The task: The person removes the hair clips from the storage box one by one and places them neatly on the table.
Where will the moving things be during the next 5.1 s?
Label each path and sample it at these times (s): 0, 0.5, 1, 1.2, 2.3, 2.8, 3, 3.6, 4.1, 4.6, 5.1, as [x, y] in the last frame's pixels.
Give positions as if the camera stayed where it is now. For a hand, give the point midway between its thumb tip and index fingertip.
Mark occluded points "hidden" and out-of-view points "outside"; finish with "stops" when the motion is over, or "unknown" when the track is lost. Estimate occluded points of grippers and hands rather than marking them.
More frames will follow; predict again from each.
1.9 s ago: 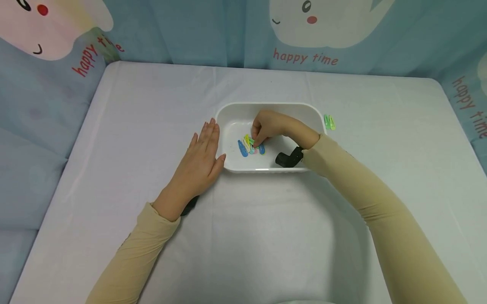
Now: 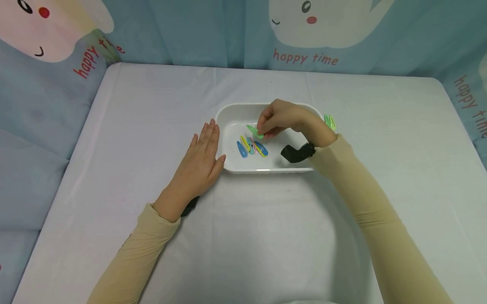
green hair clip: [255, 132] [257, 128] [265, 124] [270, 123] [291, 117] [303, 115] [306, 115] [318, 113] [326, 109] [336, 108] [342, 107]
right hand: [255, 132] [257, 128] [266, 124] [270, 123] [292, 118] [304, 117] [307, 117] [319, 114] [328, 110] [337, 108] [342, 109]

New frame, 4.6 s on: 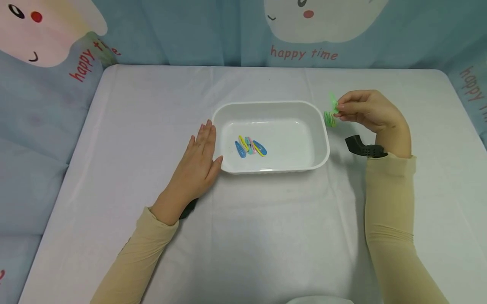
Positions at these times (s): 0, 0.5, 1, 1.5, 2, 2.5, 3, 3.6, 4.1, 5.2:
green hair clip: [335, 105] [341, 104] [342, 108] [342, 112] [340, 117] [339, 119] stops
right hand: [336, 105] [341, 106] [342, 109] [343, 113] [342, 117] [340, 118] [341, 119] [339, 119] [338, 118] [344, 108]

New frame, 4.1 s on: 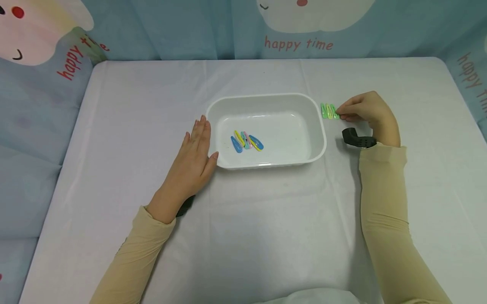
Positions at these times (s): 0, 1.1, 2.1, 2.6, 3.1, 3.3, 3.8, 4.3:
right hand: [335, 110] [340, 100] [319, 101] [301, 108] [290, 115] [286, 119] [269, 120] [256, 131]

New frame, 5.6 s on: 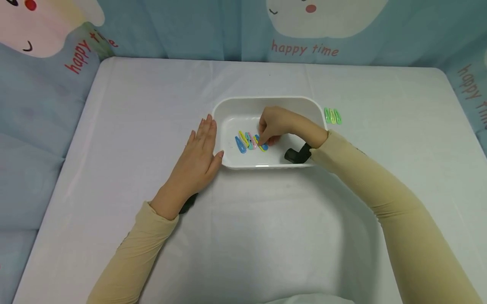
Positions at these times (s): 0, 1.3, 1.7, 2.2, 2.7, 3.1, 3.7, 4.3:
blue hair clip: [262, 143] [264, 138] [264, 135] [265, 133] [270, 129] [273, 125] [279, 118] [289, 110]
right hand: [257, 142] [260, 137] [261, 133] [262, 131] [266, 127] [271, 123] [278, 116] [288, 109]

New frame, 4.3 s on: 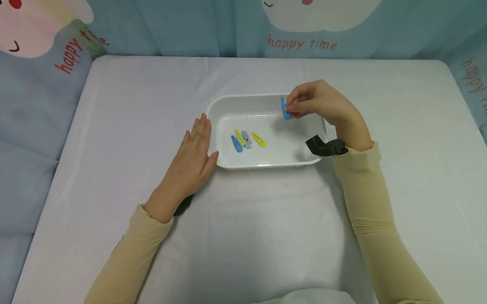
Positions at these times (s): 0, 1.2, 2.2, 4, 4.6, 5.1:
blue hair clip: [285, 108] [308, 98] [330, 93] [352, 96] [346, 109] [344, 112]
right hand: [284, 107] [306, 97] [331, 92] [354, 95] [346, 106] [343, 108]

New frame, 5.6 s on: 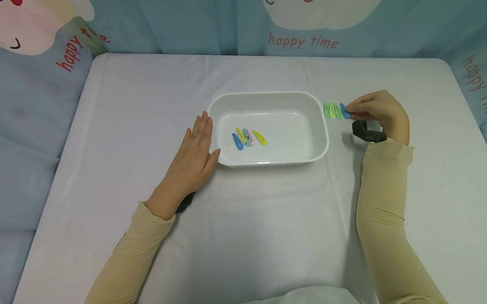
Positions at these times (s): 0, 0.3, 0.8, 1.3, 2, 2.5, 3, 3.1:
right hand: [344, 107] [345, 107] [343, 108] [345, 105] [345, 95] [337, 91] [316, 96] [313, 97]

